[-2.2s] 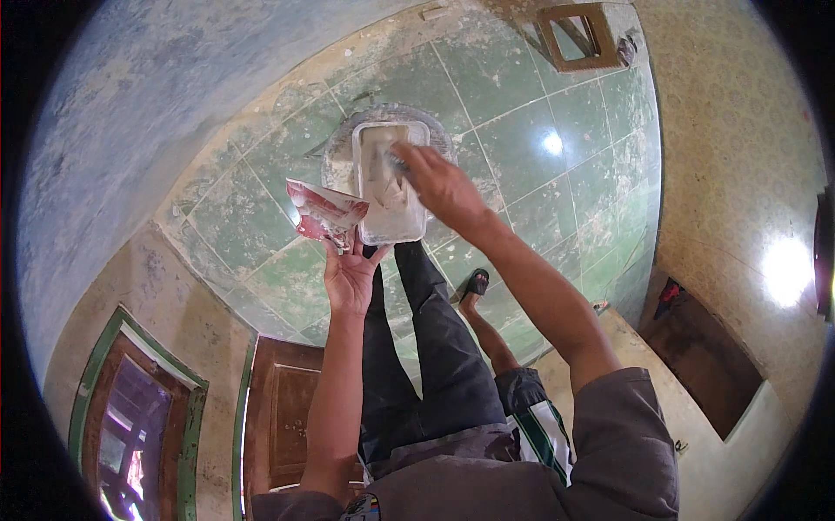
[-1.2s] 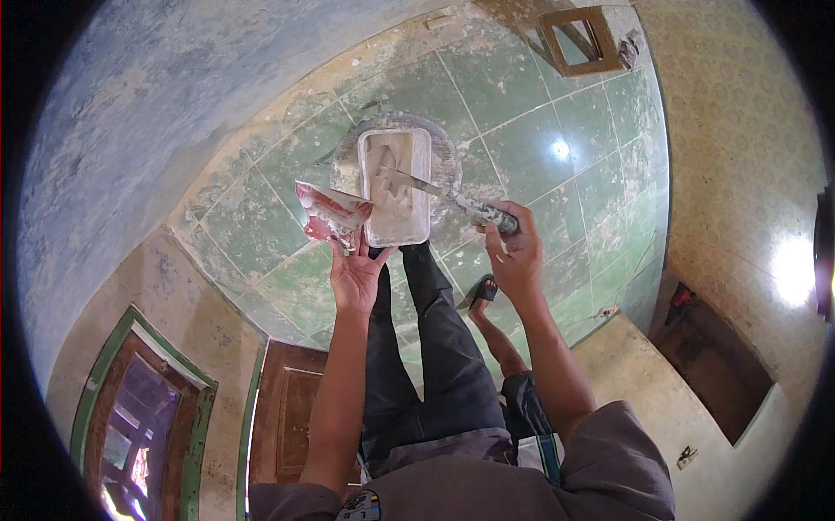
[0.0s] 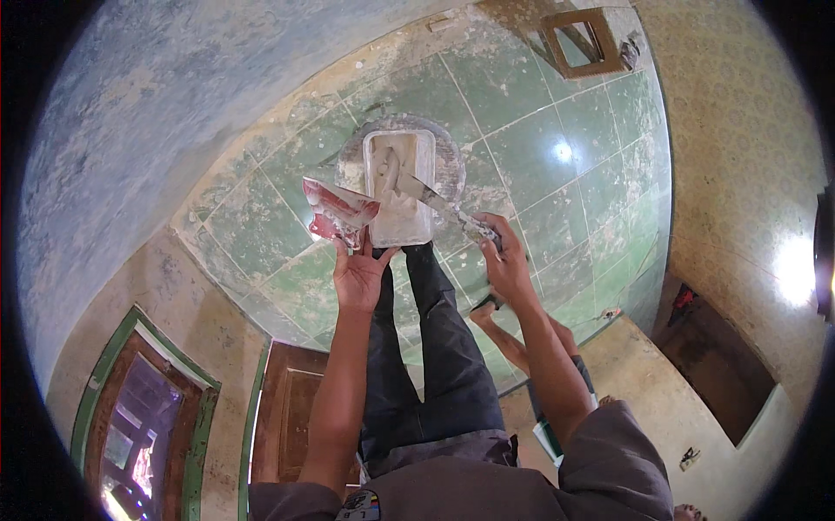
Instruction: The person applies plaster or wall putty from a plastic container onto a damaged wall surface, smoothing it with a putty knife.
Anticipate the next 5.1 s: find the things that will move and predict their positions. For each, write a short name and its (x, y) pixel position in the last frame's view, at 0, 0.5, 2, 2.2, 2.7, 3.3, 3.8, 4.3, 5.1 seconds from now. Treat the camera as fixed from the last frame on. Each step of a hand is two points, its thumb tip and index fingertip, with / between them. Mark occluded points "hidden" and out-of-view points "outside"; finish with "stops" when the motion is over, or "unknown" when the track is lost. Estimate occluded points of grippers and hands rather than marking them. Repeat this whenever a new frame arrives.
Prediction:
wide red plastic scraper: (339, 212) (342, 210) (343, 208) (342, 213) (347, 231) (324, 236) (354, 228) (373, 229) (357, 205)
narrow metal putty knife: (450, 211) (445, 220) (458, 214) (452, 219) (451, 224) (409, 204) (449, 217) (438, 225) (440, 213)
left hand: (335, 239)/(351, 217) (337, 237)/(351, 215) (331, 238)/(344, 217) (317, 241)/(321, 235) (317, 239)/(317, 236) (302, 252)/(305, 243) (324, 228)/(325, 227) (338, 224)/(339, 222) (329, 245)/(336, 235)
right hand: (487, 242)/(481, 217) (481, 246)/(478, 226) (470, 240)/(480, 222) (467, 245)/(473, 225) (458, 241)/(460, 226) (411, 218)/(418, 198) (459, 249)/(461, 230) (457, 255)/(460, 232) (457, 254)/(465, 225)

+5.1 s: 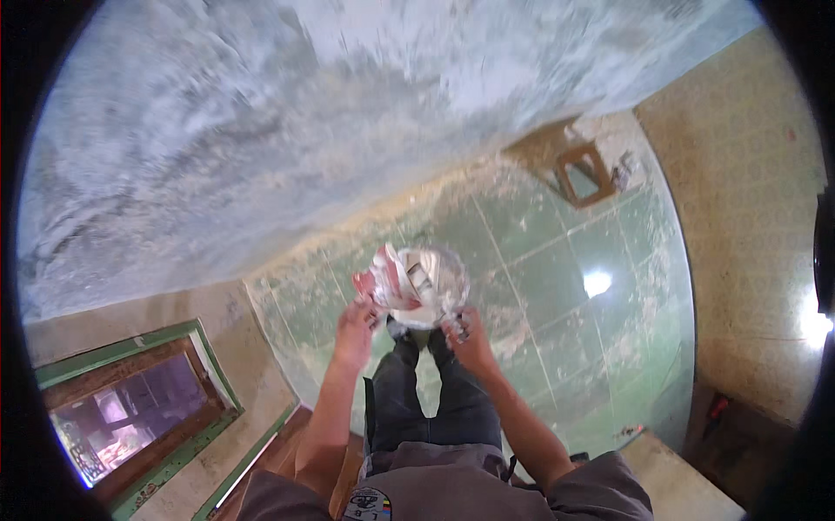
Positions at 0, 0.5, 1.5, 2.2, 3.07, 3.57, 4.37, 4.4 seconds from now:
wide red plastic scraper: (385, 283) (427, 272) (351, 313) (368, 305) (401, 301) (452, 279) (449, 235) (445, 237)
narrow metal putty knife: (436, 300) (392, 282) (431, 293) (424, 298) (435, 301) (408, 280) (336, 280) (333, 287)
left hand: (366, 299)/(371, 297) (407, 298)/(421, 297) (333, 330)/(336, 326) (349, 313)/(356, 311) (380, 320)/(389, 315) (427, 300)/(436, 300) (346, 313)/(352, 304) (333, 320)/(336, 309)
right hand: (443, 326)/(452, 310) (419, 317)/(424, 295) (431, 314)/(439, 298) (422, 302)/(429, 292) (443, 325)/(441, 309) (437, 319)/(434, 305) (463, 252)/(460, 230) (460, 252)/(455, 232)

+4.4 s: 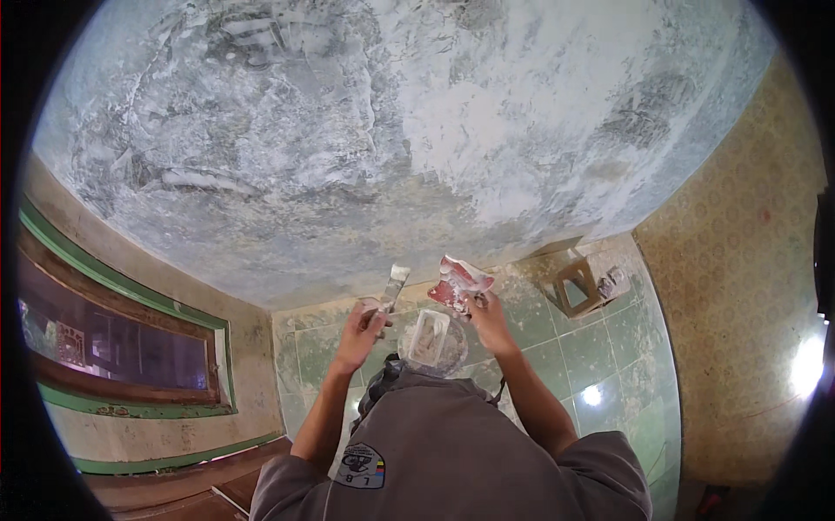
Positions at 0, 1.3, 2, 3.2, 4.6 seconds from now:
wide red plastic scraper: (459, 285) (444, 273) (463, 254) (443, 114) hidden
narrow metal putty knife: (390, 294) (384, 279) (404, 269) (341, 237) (294, 250)
left hand: (385, 313)/(387, 310) (371, 302)/(367, 288) (388, 292)/(387, 284) (317, 256)/(322, 252) (272, 263)/(285, 262)
right hand: (466, 294)/(465, 285) (462, 275)/(454, 282) (480, 262)/(471, 257) (443, 136)/(448, 125) unknown

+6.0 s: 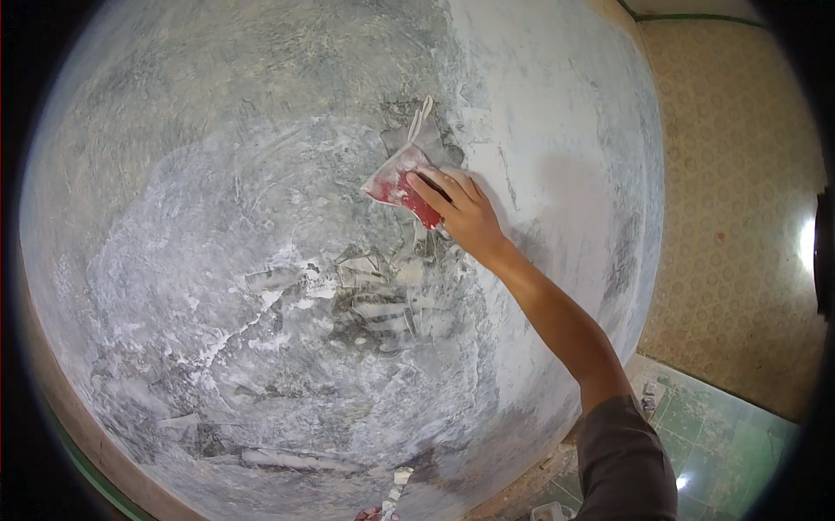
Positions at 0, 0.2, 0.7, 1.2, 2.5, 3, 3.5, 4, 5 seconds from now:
wide red plastic scraper: (406, 185) (424, 122) (438, 101) (398, 138) (395, 133) (389, 128) (405, 95) (418, 109) (396, 117)
narrow metal putty knife: (394, 494) (397, 492) (404, 490) (399, 492) (410, 490) (409, 492) (411, 490) (413, 492) (424, 495)
left hand: (373, 516)/(381, 510) (373, 513)/(382, 507) (381, 508)/(391, 502) (376, 511)/(387, 506) (386, 504)/(400, 499) (385, 505)/(398, 502) (387, 505)/(401, 501) (388, 504)/(402, 500) (395, 505)/(413, 501)
right hand: (439, 193)/(416, 166) (446, 160)/(427, 124) (454, 141)/(438, 101) (425, 168)/(400, 128) (424, 157)/(404, 124) (420, 155)/(396, 124) (436, 121)/(416, 92) (433, 113)/(446, 110) (427, 148)/(404, 119)

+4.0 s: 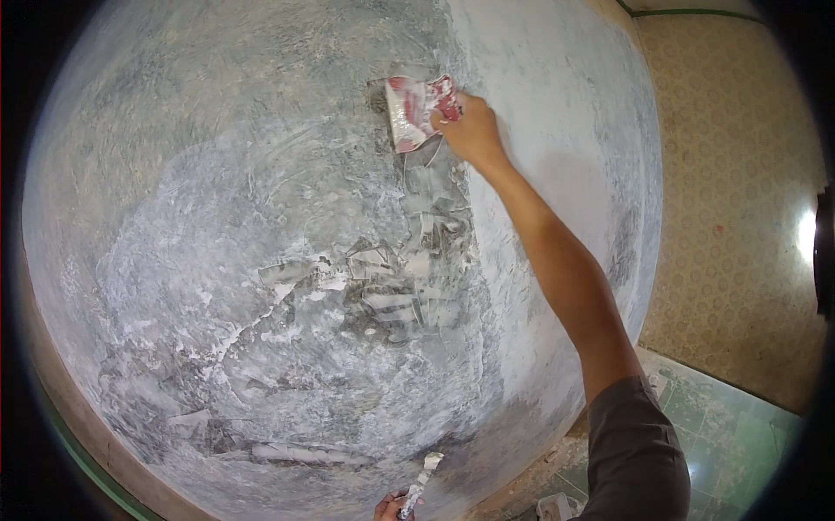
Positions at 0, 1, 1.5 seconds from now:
wide red plastic scraper: (419, 109) (398, 117) (387, 130)
narrow metal putty knife: (420, 485) (432, 487) (438, 488)
left hand: (396, 496)/(410, 493) (403, 498)/(421, 494) (414, 499)/(428, 492)
right hand: (433, 113)/(445, 109) (428, 146)/(406, 119) (424, 160)/(396, 131)

